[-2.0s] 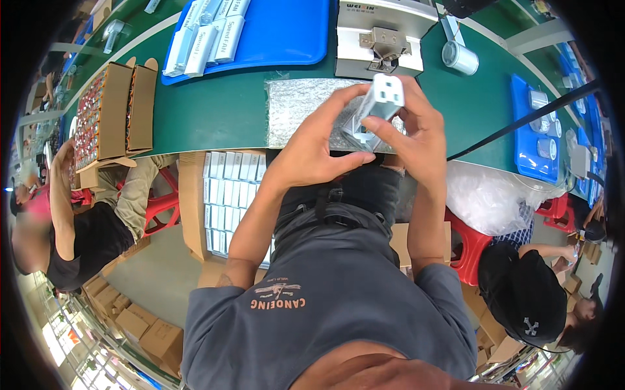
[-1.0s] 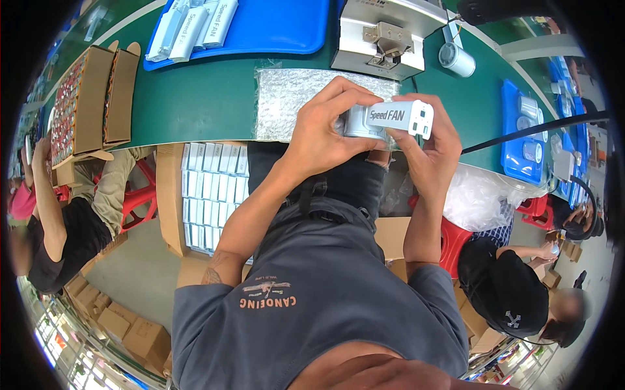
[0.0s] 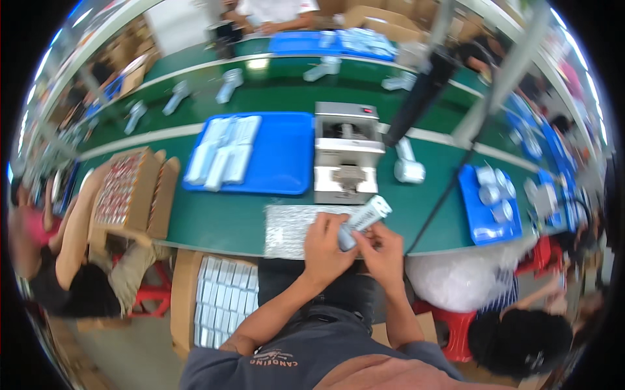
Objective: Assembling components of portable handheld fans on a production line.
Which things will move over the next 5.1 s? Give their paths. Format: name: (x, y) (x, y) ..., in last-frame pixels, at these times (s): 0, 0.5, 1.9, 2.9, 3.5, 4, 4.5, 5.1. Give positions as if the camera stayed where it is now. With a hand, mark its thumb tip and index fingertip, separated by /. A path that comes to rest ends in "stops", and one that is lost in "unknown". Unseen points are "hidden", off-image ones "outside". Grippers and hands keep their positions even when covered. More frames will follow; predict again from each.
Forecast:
light blue handheld fan: (361, 221) (362, 250) (421, 184) (414, 179) stops
light blue fan handle: hidden hidden (227, 136) (277, 212) (309, 214) (307, 222) (321, 220) (380, 219)
round light blue fan head: hidden hidden hidden (518, 202) (350, 233) (349, 235) (349, 238) (355, 234)
left hand: (358, 240)/(347, 216) (359, 252)/(372, 238) (233, 132)/(226, 121) (264, 191)/(282, 189) (321, 223)/(315, 199) (315, 231)/(316, 209) (311, 223)/(315, 209) (359, 251)/(356, 210)
right hand: (356, 236)/(358, 232) (383, 249)/(388, 252) (425, 167)/(426, 159) (539, 212)/(538, 197) (346, 221)/(340, 214) (343, 225)/(331, 213) (342, 233)/(341, 214) (366, 227)/(369, 214)

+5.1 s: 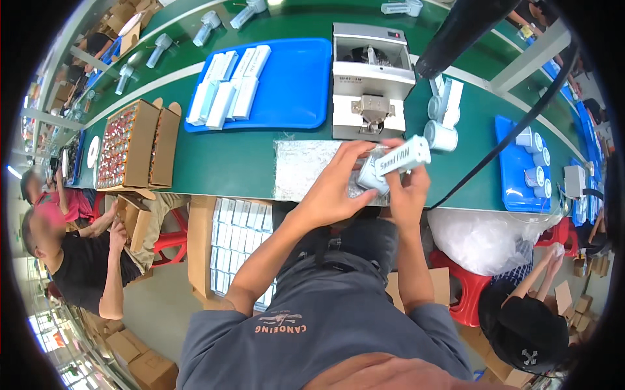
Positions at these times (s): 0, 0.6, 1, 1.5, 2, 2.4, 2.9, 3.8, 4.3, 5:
light blue fan handle: (402, 157) (395, 181) (394, 156) (393, 172) (395, 172) (390, 171) (374, 137) (437, 233) (476, 224) (453, 138)
round light blue fan head: (372, 173) (364, 191) (358, 163) (357, 175) (358, 174) (355, 176) (351, 169) (384, 230) (431, 242) (440, 173)
left hand: (376, 193)/(375, 145) (378, 208)/(372, 160) (368, 187)/(363, 141) (366, 197)/(368, 152) (365, 195)/(370, 152) (370, 194)/(373, 152) (366, 180)/(355, 144) (398, 194)/(405, 219) (432, 238)/(441, 221) (234, 75)/(224, 72)
right hand: (385, 165)/(389, 150) (382, 177)/(391, 161) (381, 160)/(390, 143) (376, 171)/(391, 158) (377, 171)/(389, 157) (373, 169)/(384, 156) (381, 169)/(390, 178) (462, 248)/(451, 221) (499, 213)/(484, 209) (450, 116)/(452, 118)

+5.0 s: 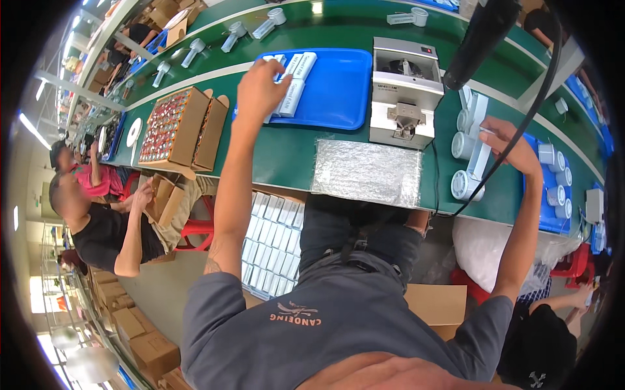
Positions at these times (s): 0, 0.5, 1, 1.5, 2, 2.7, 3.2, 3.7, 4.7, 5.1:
light blue fan handle: hidden (268, 95) (294, 119) (339, 117) (349, 138) (352, 138) (352, 133) (361, 143) (353, 134) (375, 154)
round light blue fan head: (546, 154) (546, 154) (552, 163) (459, 245) (400, 188) (383, 176) (388, 175) (387, 176) (368, 160) (369, 177)
left hand: (289, 77)/(280, 73) (269, 106)/(260, 89) (293, 125)/(282, 111) (319, 123)/(329, 107) (325, 132)/(342, 117) (365, 148)/(345, 101) (379, 164)/(363, 126) (384, 176)/(370, 135) (384, 174)/(365, 141) (374, 175)/(363, 141)
right hand: (480, 134)/(483, 137) (529, 136)/(531, 130) (553, 158)/(561, 163) (480, 274)/(472, 216) (441, 185)/(391, 162) (380, 198)/(396, 158) (380, 194)/(406, 161) (382, 193)/(404, 165) (402, 193)/(399, 159) (368, 176)/(374, 157)

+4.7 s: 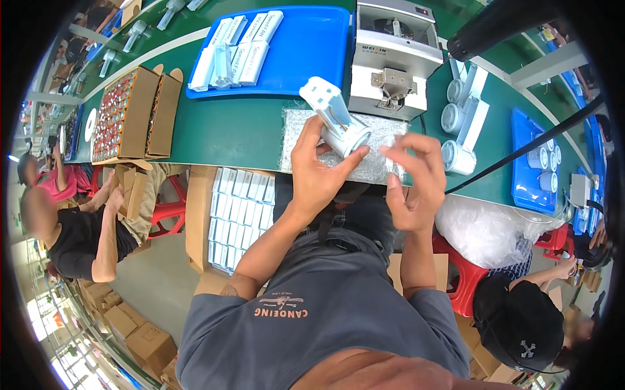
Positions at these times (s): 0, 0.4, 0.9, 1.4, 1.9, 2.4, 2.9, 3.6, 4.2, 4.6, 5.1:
light blue fan handle: (326, 105) (354, 128) (342, 113) (425, 232) (553, 176) (484, 13) (468, 5) (468, 5) hidden hidden hidden
round light blue fan head: (347, 136) (347, 157) (362, 163) (369, 232) (527, 181) outside outside outside hidden hidden hidden
light blue fan handle: (223, 64) (223, 64) (223, 64) (223, 64) (223, 64) (223, 64) (223, 64) (233, 67) (276, 116) (319, 106) (342, 114)
round light blue fan head: (548, 181) (548, 181) (548, 181) (548, 181) (548, 181) (548, 181) (548, 181) (548, 181) (546, 154) (419, 212) (369, 158)
left hand: (365, 151)/(341, 113) (352, 151)/(339, 113) (369, 173)/(361, 130) (380, 233)/(399, 215) (317, 164)/(317, 158) (292, 164)/(291, 162) (277, 110)/(272, 108) (238, 75)/(240, 59) (285, 118)/(280, 97) (325, 103)/(328, 98) (365, 130)/(352, 103)
right hand: (388, 175)/(387, 139) (346, 155)/(353, 133) (376, 157)/(383, 155) (458, 233)/(434, 205) (570, 166)/(557, 169) (486, 14)/(483, 15) (485, 19)/(482, 19) (536, 188)/(540, 186) (550, 169)/(554, 162) (423, 185)/(416, 182) (375, 132)/(375, 124)

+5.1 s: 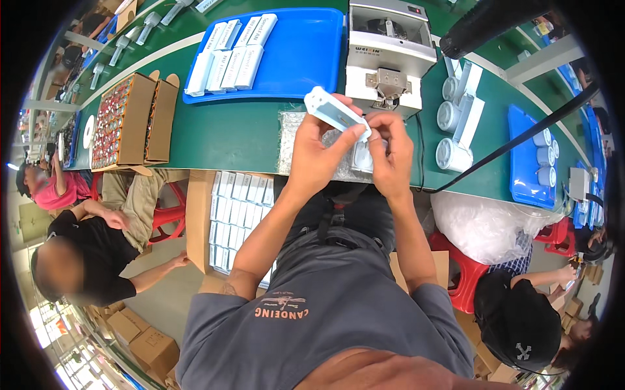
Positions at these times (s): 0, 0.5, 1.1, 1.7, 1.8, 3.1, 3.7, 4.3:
light blue fan handle: (337, 113) (401, 125) (416, 137) (409, 143) (408, 146) (409, 158) (407, 154) (391, 112)
round light blue fan head: (365, 156) (380, 151) (378, 153) (377, 151) (377, 151) (376, 151) (375, 156) (379, 145)
left hand: (361, 128)/(347, 102) (396, 166)/(379, 112) (380, 176)/(372, 118) (383, 174)/(388, 128) (383, 173)/(388, 128) (382, 175)/(389, 129) (391, 174)/(391, 134) (393, 160)/(383, 122)
right hand: (371, 131)/(371, 122) (389, 145)/(397, 111) (399, 153)/(414, 122) (397, 154)/(410, 126) (397, 155)/(409, 128) (395, 164)/(407, 140) (401, 163)/(401, 135) (402, 151)/(402, 132)

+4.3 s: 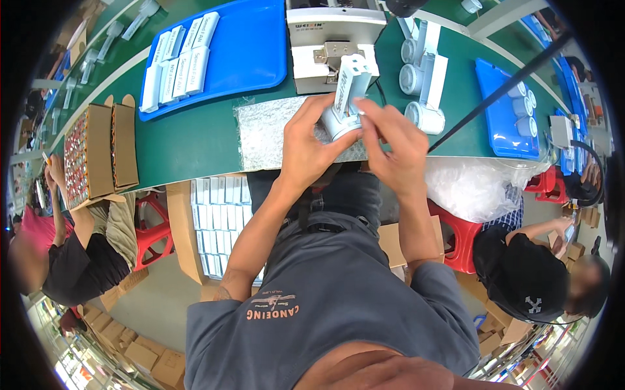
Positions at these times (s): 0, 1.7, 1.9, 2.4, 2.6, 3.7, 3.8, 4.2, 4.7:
light blue fan handle: (350, 86) (443, 192) (512, 157) outside outside outside hidden hidden hidden
round light blue fan head: (341, 122) (398, 221) (496, 196) outside outside outside hidden hidden hidden
light blue fan handle: (151, 89) (151, 89) (151, 89) (151, 89) (151, 89) (161, 84) (155, 87) (156, 74) (272, 75)
round light blue fan head: hidden hidden hidden hidden hidden (525, 98) (505, 130) (440, 203) (360, 133)
left hand: (359, 135)/(342, 97) (402, 207)/(414, 181) (369, 185)/(372, 163) (269, 148)/(266, 144) (269, 153)/(265, 147) (166, 87)/(148, 75) (155, 97)/(140, 87) (142, 74)/(158, 55) (269, 74)/(283, 58)
right hand: (367, 124)/(362, 104) (467, 158)/(447, 171) (513, 129)/(501, 151) outside outside (537, 121)/(531, 95) (522, 148)/(506, 108) (453, 243)/(428, 163) (364, 154)/(358, 100)

